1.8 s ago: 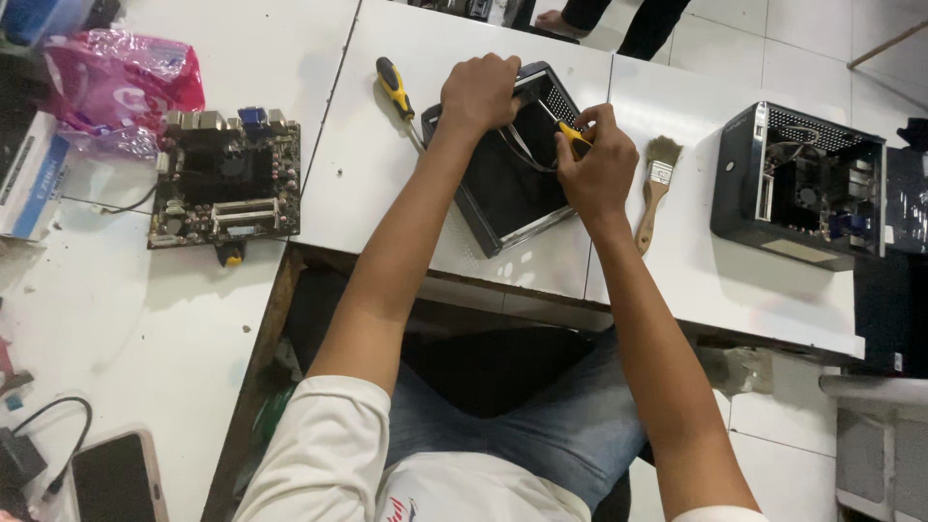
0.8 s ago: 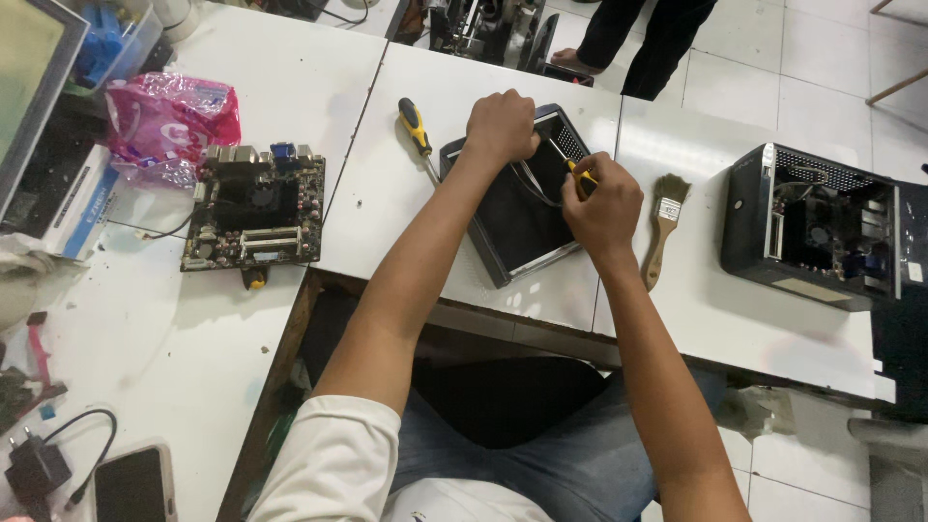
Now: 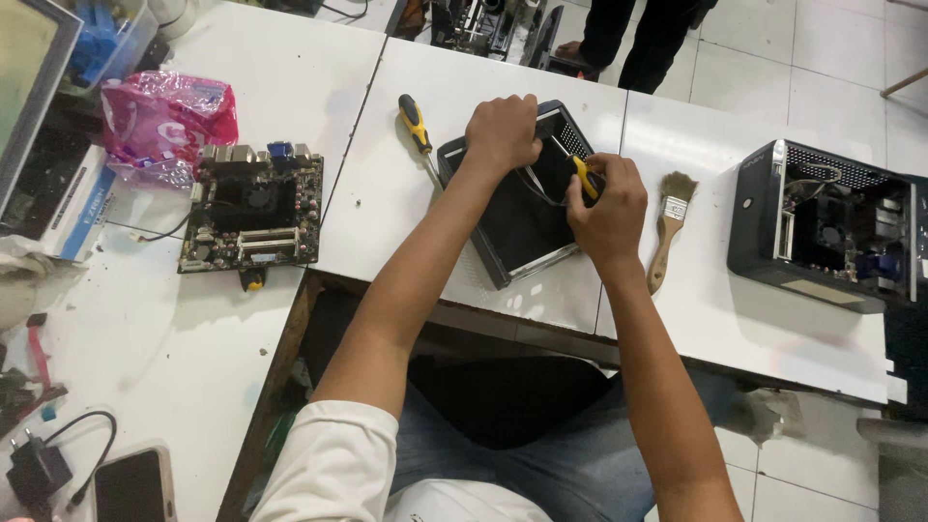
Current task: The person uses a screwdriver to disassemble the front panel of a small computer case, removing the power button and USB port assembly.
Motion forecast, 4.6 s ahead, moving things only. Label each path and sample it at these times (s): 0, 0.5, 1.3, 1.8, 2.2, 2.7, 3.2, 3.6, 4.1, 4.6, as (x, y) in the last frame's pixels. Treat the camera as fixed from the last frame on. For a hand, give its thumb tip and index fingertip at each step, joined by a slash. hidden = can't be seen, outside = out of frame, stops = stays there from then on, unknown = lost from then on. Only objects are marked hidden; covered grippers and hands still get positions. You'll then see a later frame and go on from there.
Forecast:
yellow and black screwdriver: (581, 171) (582, 167) (579, 164) (575, 167) (578, 166) (623, 184) (622, 224) (620, 238) (620, 238) hidden
yellow and black screwdriver: (418, 132) (418, 132) (418, 132) (418, 132) (418, 132) (418, 132) (432, 83) (548, 96) (613, 143) (568, 169)
left hand: (539, 139)/(526, 117) (538, 139)/(527, 116) (534, 134)/(529, 114) (536, 136)/(528, 113) (536, 135)/(528, 116) (472, 68)/(465, 50) (450, 95)/(436, 56) (586, 77)/outside (553, 83)/(556, 56) (542, 116)/(538, 106)
right hand: (578, 178)/(589, 163) (581, 184)/(590, 152) (580, 183)/(589, 159) (576, 178)/(584, 160) (588, 176)/(592, 161) (640, 187)/(644, 177) (629, 187)/(626, 191) (609, 137)/(616, 110) (604, 150)/(618, 148) (565, 181)/(577, 159)

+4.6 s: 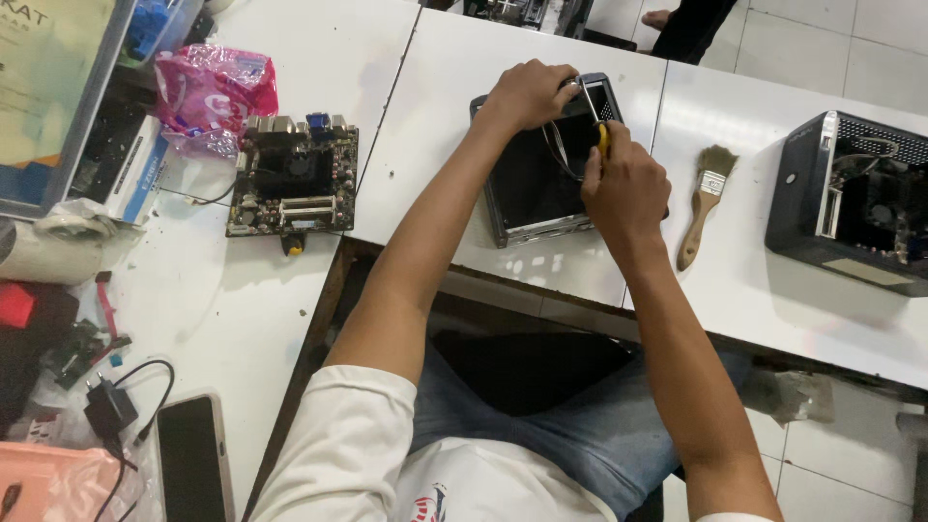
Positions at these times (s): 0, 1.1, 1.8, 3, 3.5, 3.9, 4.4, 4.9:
yellow and black screwdriver: (602, 138) (615, 142) (613, 145) (612, 145) (611, 147) (612, 146) (614, 147) (621, 144)
left hand: (575, 88)/(572, 78) (560, 106)/(553, 91) stops
right hand: (598, 152)/(611, 129) (606, 146)/(616, 150) (603, 150)/(615, 134) stops

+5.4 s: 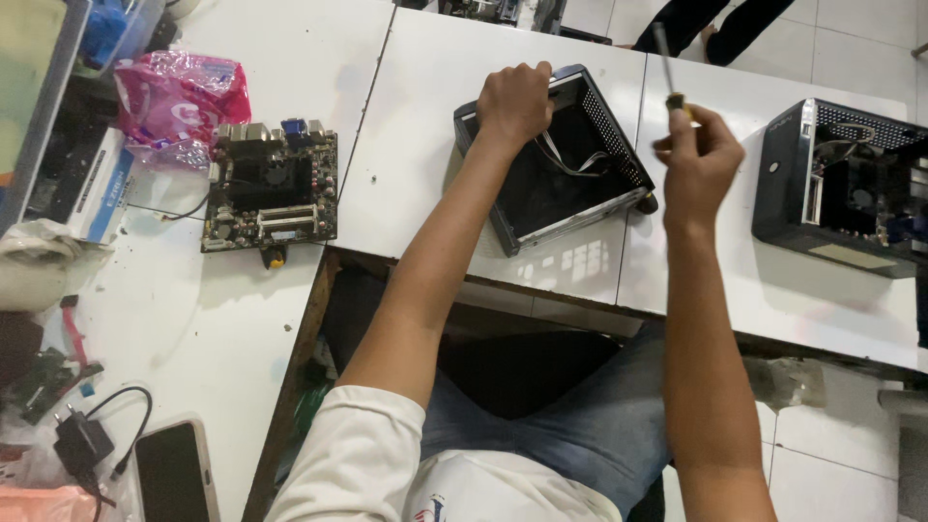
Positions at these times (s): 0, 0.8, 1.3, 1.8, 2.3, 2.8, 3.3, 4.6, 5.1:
yellow and black screwdriver: (645, 202) hidden hidden (670, 106) (344, 145) (317, 142) (321, 142) (321, 122) (321, 122)
yellow and black screwdriver: (680, 112) (652, 154) (659, 164) (696, 90) (364, 125) (336, 127) (348, 126) (338, 120) (338, 120)
yellow and black screwdriver: (274, 258) (274, 258) (274, 258) (274, 258) (274, 258) (241, 257) (253, 280) (237, 182) (374, 92)
left hand: (546, 101)/(537, 86) (558, 111)/(547, 90) (488, 115)/(486, 96) (407, 207)/(405, 190) (278, 267)/(208, 243) (265, 266)/(215, 240) (262, 296)/(244, 281) (262, 215)/(231, 187) (343, 178)/(324, 151)
right hand: (668, 115)/(664, 112) (647, 182)/(640, 169) (655, 187)/(646, 151) (649, 117)/(677, 96) (352, 165)/(356, 116) (315, 163)/(326, 122) (305, 164)/(335, 122) (246, 163)/(259, 141) (367, 111)/(364, 74)

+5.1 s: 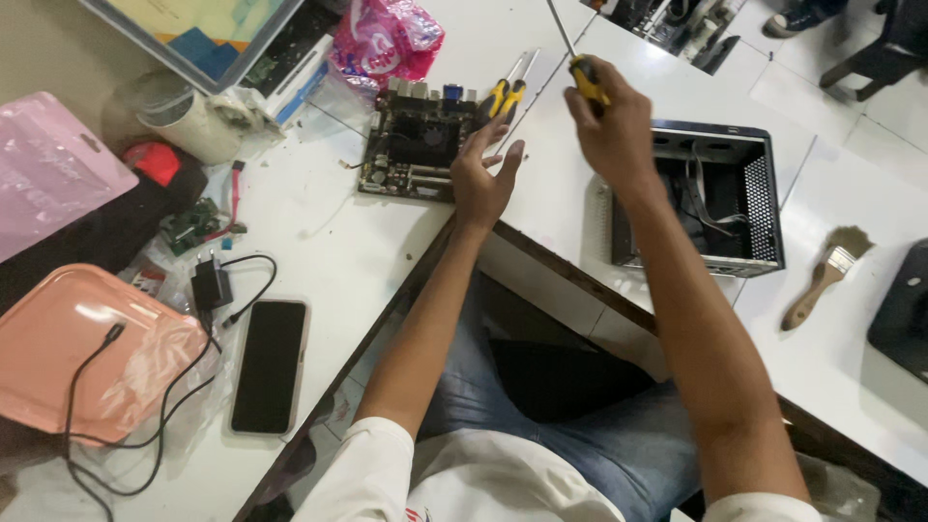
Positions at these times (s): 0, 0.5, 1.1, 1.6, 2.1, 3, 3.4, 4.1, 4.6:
small black open computer case: (697, 197) (681, 187) (679, 190) (690, 191) (694, 191) (687, 188) (684, 193) stops
yellow and black screwdriver: (584, 78) (769, 211) (747, 222) (761, 220) (766, 226) (756, 211) (749, 221) stops
left hand: (524, 143)/(510, 115) (756, 137)/(739, 127) (740, 137)/(723, 126) (724, 134)/(729, 116) (726, 155)/(737, 122) (731, 150)/(729, 120) stops
right hand: (571, 92)/(582, 59) (773, 207)/(783, 196) (746, 219)/(755, 211) (758, 220)/(765, 209) (760, 220)/(774, 213) (746, 217)/(767, 204) (744, 221)/(767, 206) (752, 219)/(767, 210) (751, 218)/(766, 212)

